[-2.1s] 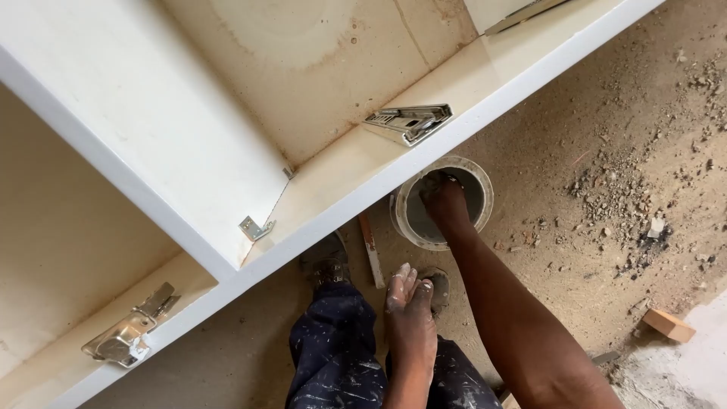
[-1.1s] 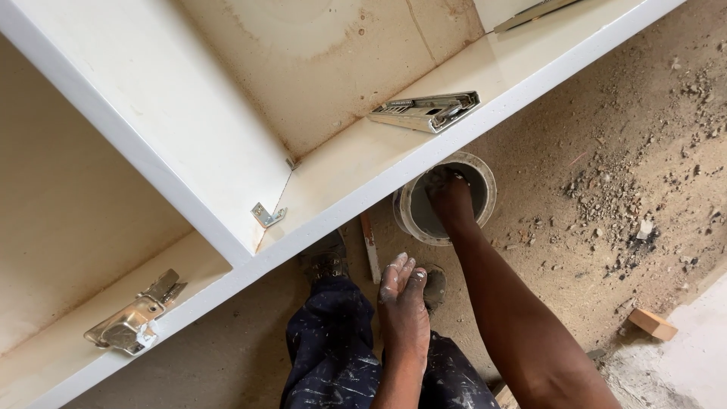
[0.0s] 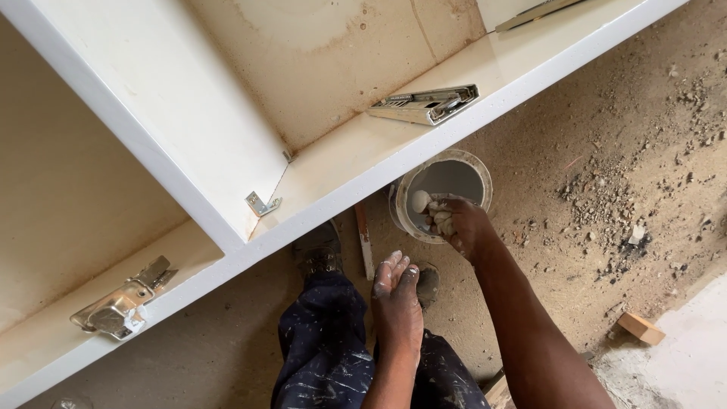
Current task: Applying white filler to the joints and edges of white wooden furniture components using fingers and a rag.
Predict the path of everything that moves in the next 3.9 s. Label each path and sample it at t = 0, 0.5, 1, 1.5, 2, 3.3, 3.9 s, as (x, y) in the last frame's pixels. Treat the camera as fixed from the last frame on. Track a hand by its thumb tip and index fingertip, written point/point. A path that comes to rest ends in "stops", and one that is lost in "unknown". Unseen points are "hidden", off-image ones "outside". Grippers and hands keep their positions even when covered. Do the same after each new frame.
white filler-soaked rag: (433, 211) (429, 215) (434, 214) (526, 247) hidden outside outside
left hand: (411, 270)/(402, 251) (409, 270)/(401, 250) (395, 267)/(391, 247) (440, 216)/(441, 208) (569, 177)/(590, 162) (572, 161)/(572, 144) (496, 173)/(505, 167)
right hand: (437, 208)/(429, 201) (431, 200)/(426, 215) (431, 213)/(428, 209) (528, 246)/(505, 249) unknown

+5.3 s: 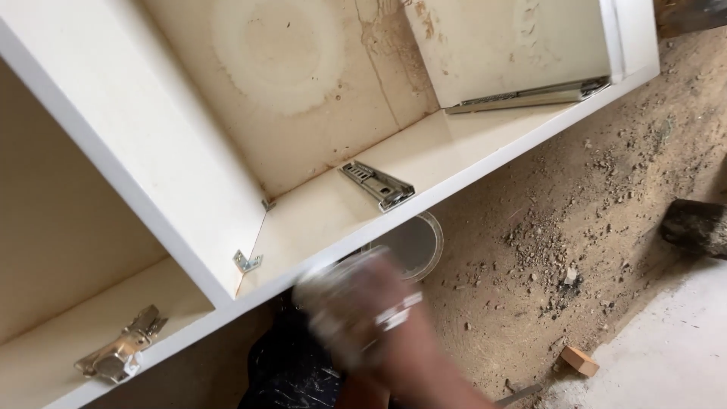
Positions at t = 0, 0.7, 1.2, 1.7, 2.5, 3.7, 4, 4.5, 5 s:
white filler-soaked rag: (324, 301) (461, 333) outside outside hidden hidden hidden hidden hidden
left hand: (353, 269)/(355, 276) (380, 304)/(384, 301) outside/(480, 395) unknown
right hand: (344, 292)/(351, 300) (465, 310)/(457, 317) unknown

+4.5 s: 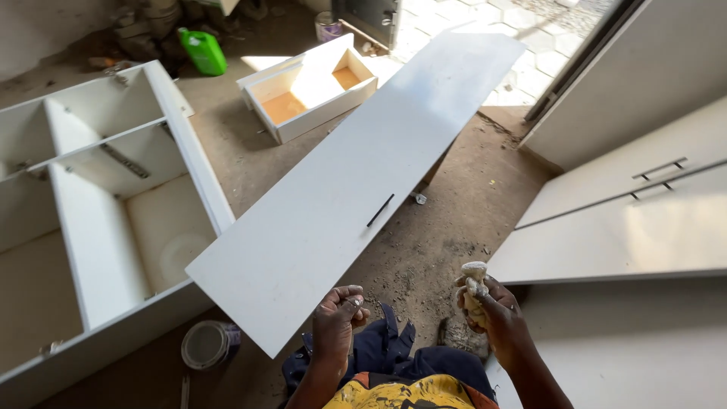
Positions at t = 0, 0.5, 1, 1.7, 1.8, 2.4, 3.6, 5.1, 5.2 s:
white filler-soaked rag: (474, 291) (447, 297) (455, 304) (463, 307) (461, 307) (449, 313) (433, 313) (447, 314) (453, 312)
left hand: (358, 298)/(361, 292) (361, 314)/(363, 307) (375, 322)/(373, 316) (386, 320)/(386, 318) (386, 320)/(386, 318) (381, 324)/(383, 321) (376, 332)/(379, 322) (395, 324)/(397, 323) (400, 322)/(400, 322)
right hand: (470, 288)/(458, 288) (440, 293)/(439, 305) (449, 306)/(450, 317) (456, 311)/(454, 318) (455, 314)/(452, 321) (443, 319)/(440, 321) (425, 315)/(426, 323) (437, 316)/(449, 326) (443, 315)/(439, 315)

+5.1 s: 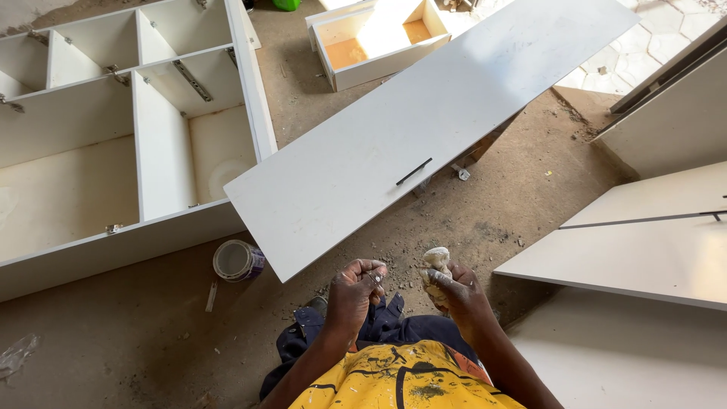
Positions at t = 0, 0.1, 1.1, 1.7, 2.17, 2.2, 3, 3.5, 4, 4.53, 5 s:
white filler-soaked rag: (436, 274) (443, 273) (476, 276) (483, 187) (532, 123) (537, 119) (607, 38) outside outside (651, 12) (603, 52)
left hand: (383, 270)/(385, 270) (387, 269)/(389, 270) (424, 257)/(426, 257) (446, 166)/(446, 168) (470, 101)/(469, 109) (471, 99)/(470, 107) (520, 52)/(522, 60) (536, 15)/(531, 23) outside (662, 1)/(653, 14) (613, 44)/(596, 56)
right hand: (425, 272)/(435, 285) (432, 273)/(429, 273) (463, 274)/(467, 285) (472, 188)/(470, 198) (529, 114)/(523, 129) (534, 110)/(528, 125) (600, 41)/(597, 42) outside/(601, 3) outside outside/(662, 7) (606, 57)/(585, 67)

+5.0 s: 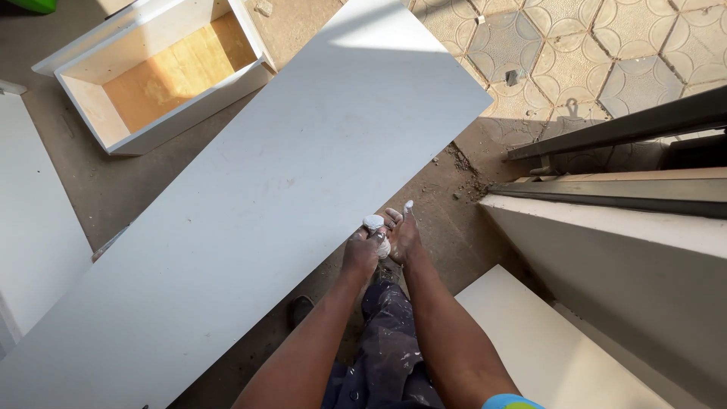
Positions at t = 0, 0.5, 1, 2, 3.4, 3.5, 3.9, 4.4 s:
white filler-soaked rag: (377, 234) (396, 200) (338, 217) (257, 168) (254, 114) (249, 119) (232, 171) (191, 313)
long white door panel with black handle: (227, 233) (251, 196) (211, 236) (211, 236) (250, 267) (256, 269) (213, 269) (213, 269)
left hand: (386, 229)/(377, 227) (404, 195)/(395, 196) (340, 207)/(348, 214) (255, 161)/(264, 166) (248, 108)/(259, 111) (252, 116)/(254, 124) (227, 160)/(241, 165) (201, 321)/(195, 297)
right hand: (410, 203)/(386, 210) (476, 133)/(442, 130) (409, 200)/(409, 205) (282, 165)/(283, 158) (314, 28)/(343, 38) (315, 29)/(343, 38) (250, 123)/(260, 113) (190, 308)/(211, 309)

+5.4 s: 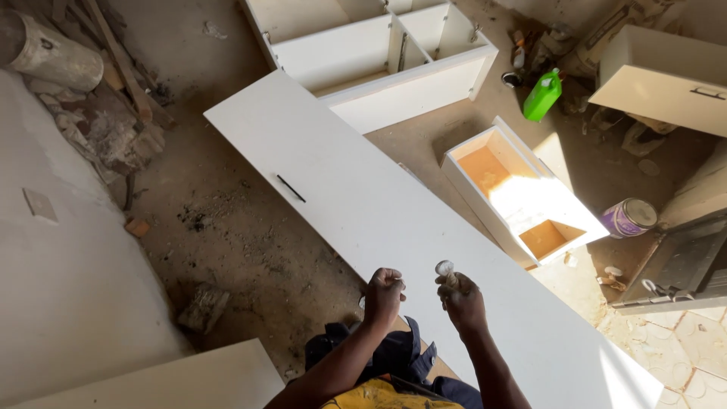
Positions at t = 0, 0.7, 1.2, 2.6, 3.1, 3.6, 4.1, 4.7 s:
white filler-soaked rag: (448, 279) (418, 225) (394, 177) (406, 169) (409, 162) (413, 83) outside outside
long white door panel with black handle: (392, 227) (392, 227) (392, 227) (344, 211) (344, 207) (347, 138) (333, 12) outside
left hand: (398, 283)/(401, 278) (333, 232)/(336, 237) (307, 194)/(302, 202) (277, 182)/(289, 187) (267, 186)/(278, 190) (244, 137)/(255, 136) (185, 28)/(202, 36) outside
right hand: (445, 292)/(437, 288) (410, 229)/(410, 231) (388, 181)/(390, 186) (397, 170)/(405, 178) (401, 173)/(401, 172) (400, 88)/(410, 100) outside outside

